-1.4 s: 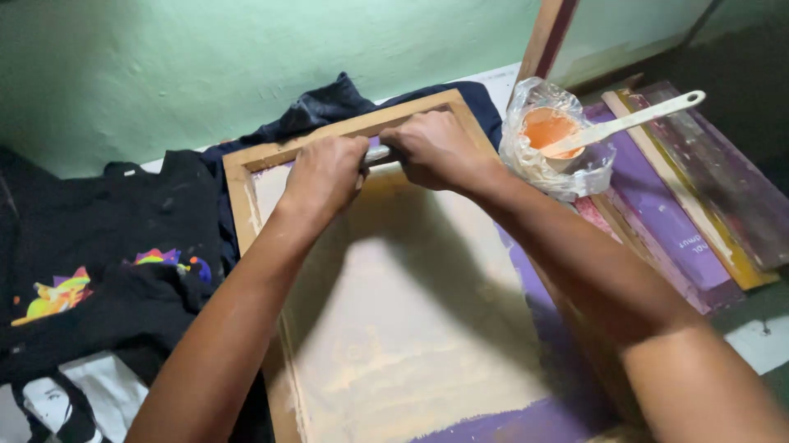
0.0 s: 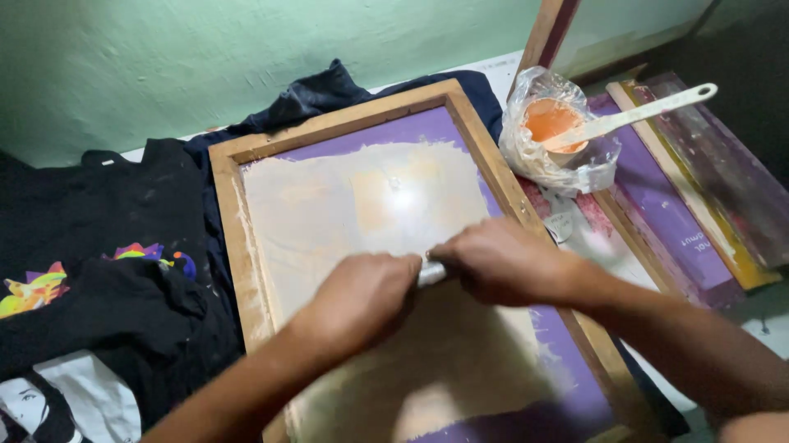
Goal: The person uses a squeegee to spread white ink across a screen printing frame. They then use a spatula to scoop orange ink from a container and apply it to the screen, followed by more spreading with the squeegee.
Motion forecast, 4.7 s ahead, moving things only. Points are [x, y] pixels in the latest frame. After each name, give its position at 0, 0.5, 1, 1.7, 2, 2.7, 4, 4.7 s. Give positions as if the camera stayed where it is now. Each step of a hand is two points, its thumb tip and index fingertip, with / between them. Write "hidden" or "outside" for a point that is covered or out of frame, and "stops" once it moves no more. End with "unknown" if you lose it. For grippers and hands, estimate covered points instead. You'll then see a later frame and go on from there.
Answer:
squeegee with metal handle and yellow blade: [429, 271] [408, 203] [418, 257] [341, 218] [337, 214] [340, 225] [372, 352] [308, 263]
left hand: [412, 279]/[417, 279] [391, 205]/[392, 207] [384, 274]/[390, 271] [318, 247]/[318, 231] [313, 234]/[323, 225] [312, 261]/[329, 213] [324, 393]/[349, 351] [286, 292]/[291, 277]
right hand: [466, 275]/[453, 268] [431, 205]/[429, 203] [450, 254]/[440, 257] [384, 211]/[368, 215] [376, 211]/[360, 211] [381, 235]/[342, 211] [417, 347]/[396, 338] [359, 252]/[345, 253]

